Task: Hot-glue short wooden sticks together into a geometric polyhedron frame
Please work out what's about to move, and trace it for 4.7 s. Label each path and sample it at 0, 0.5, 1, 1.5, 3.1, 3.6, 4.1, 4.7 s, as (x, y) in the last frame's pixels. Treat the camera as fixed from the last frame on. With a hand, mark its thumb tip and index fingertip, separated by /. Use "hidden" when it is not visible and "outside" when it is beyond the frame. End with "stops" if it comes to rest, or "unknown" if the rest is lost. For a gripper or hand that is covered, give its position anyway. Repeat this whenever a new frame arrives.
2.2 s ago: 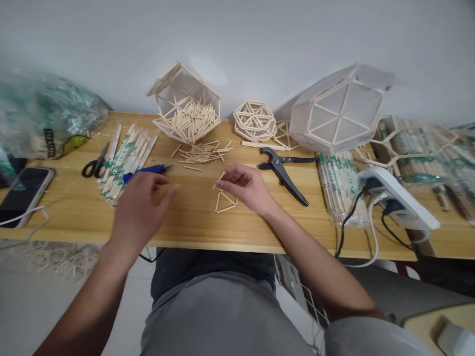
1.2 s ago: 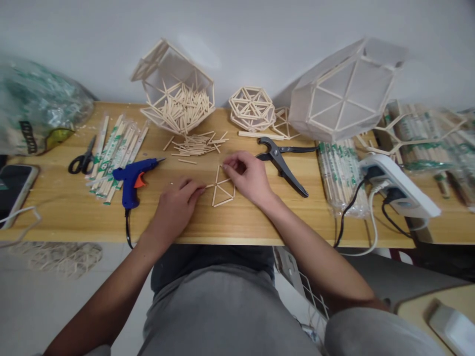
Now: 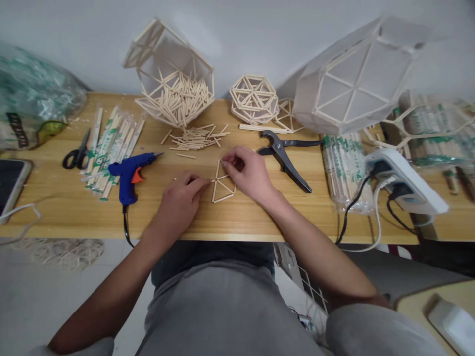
blue hot glue gun: (128, 171) (128, 171) (128, 171) (128, 171) (114, 165) (118, 155) (162, 164) (166, 168)
short wooden stick: (186, 156) (186, 156) (186, 156) (186, 156) hidden (226, 146) (217, 157) (213, 164)
left hand: (203, 186)/(210, 182) (200, 187)/(212, 182) (200, 188)/(213, 182) (200, 188)/(212, 181) (118, 174)/(121, 186) (123, 170)/(127, 174) (166, 173)/(169, 170) (170, 169)/(177, 183)
right hand: (226, 164)/(221, 164) (225, 164)/(221, 164) (226, 165)/(221, 164) (226, 165)/(222, 164) (188, 161)/(183, 165) (230, 150)/(219, 150) (223, 161)/(218, 161) (218, 166)/(213, 165)

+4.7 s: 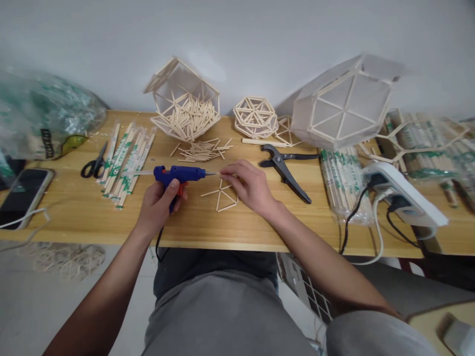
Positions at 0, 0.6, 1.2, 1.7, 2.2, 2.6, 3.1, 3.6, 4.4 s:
blue hot glue gun: (176, 179) (176, 179) (177, 177) (142, 176) (138, 175) stops
short wooden stick: (218, 175) (219, 174) (222, 173) (228, 169) (226, 170) (223, 177) (219, 184) (200, 208) (207, 209)
left hand: (178, 179)/(183, 192) (179, 178)/(182, 192) (179, 179)/(183, 192) (155, 183)/(149, 189) unknown
right hand: (222, 177)/(218, 176) (223, 177)/(218, 176) (225, 175)/(221, 175) (228, 171)/(224, 170) (224, 172)/(225, 171) (220, 176)/(222, 174) (219, 187)/(217, 184) (227, 173)/(224, 172) (226, 174)/(223, 168)

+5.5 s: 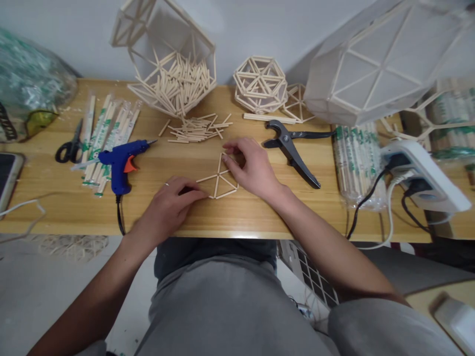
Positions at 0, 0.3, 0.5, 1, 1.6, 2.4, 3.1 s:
left hand: (190, 197)/(206, 198) (189, 198)/(206, 198) (189, 198)/(206, 198) (190, 197)/(206, 197) (194, 190)/(188, 188) (195, 188)/(193, 188) (195, 188)/(194, 187)
right hand: (225, 157)/(221, 152) (225, 157)/(221, 152) (224, 157)/(221, 151) (225, 157)/(222, 152) (213, 176)/(210, 175) (205, 187)/(204, 183) (207, 183)/(204, 182)

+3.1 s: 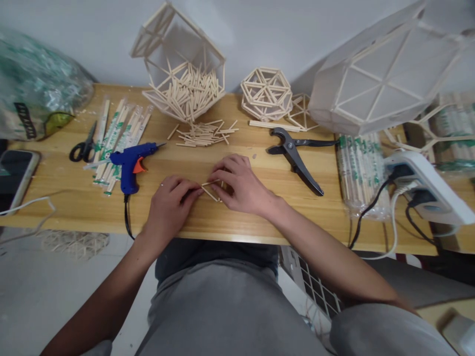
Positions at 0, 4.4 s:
blue hot glue gun: (131, 160) (157, 178)
left hand: (200, 191)/(199, 190) (165, 187)/(160, 192)
right hand: (211, 186)/(209, 185) (205, 194)/(209, 185)

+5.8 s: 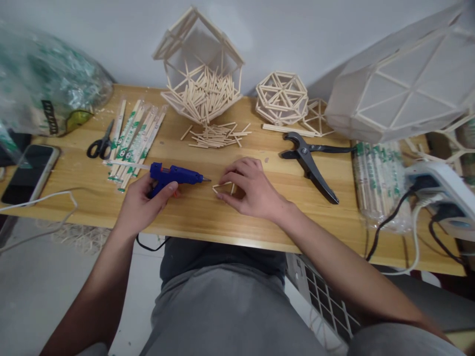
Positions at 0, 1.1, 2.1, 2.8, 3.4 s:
blue hot glue gun: (171, 178) (171, 178) (170, 178) (194, 151) (196, 144)
short wooden stick: hidden hidden (243, 160) (247, 156) (239, 141)
left hand: (176, 187)/(173, 188) (175, 187)/(174, 189) (175, 186)/(175, 193) (198, 157)/(196, 167) (200, 149)/(196, 160)
right hand: (217, 195)/(220, 187) (220, 191)/(220, 187) (244, 162)/(240, 163) (252, 156)/(246, 155) (233, 142)/(240, 143)

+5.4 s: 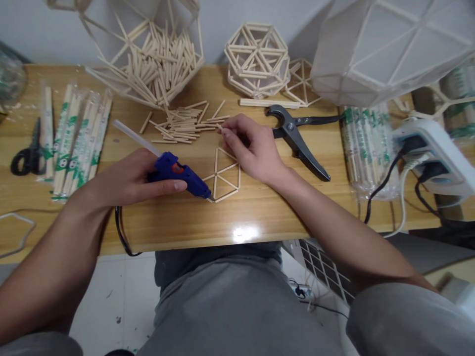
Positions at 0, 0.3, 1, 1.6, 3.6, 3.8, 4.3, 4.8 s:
blue hot glue gun: hidden hidden (176, 177) (175, 177) (154, 148) (152, 135) (152, 130) (154, 131)
short wooden stick: (221, 129) (221, 128) (220, 129) (220, 129) (223, 129) (218, 136) (212, 140) (213, 140)
right hand: (215, 132)/(216, 135) (216, 131)/(215, 135) (216, 132)/(215, 137) (216, 134)/(217, 138) (219, 133)/(219, 133) (214, 139)/(217, 140) (212, 145)/(214, 144) (212, 145)/(214, 145)

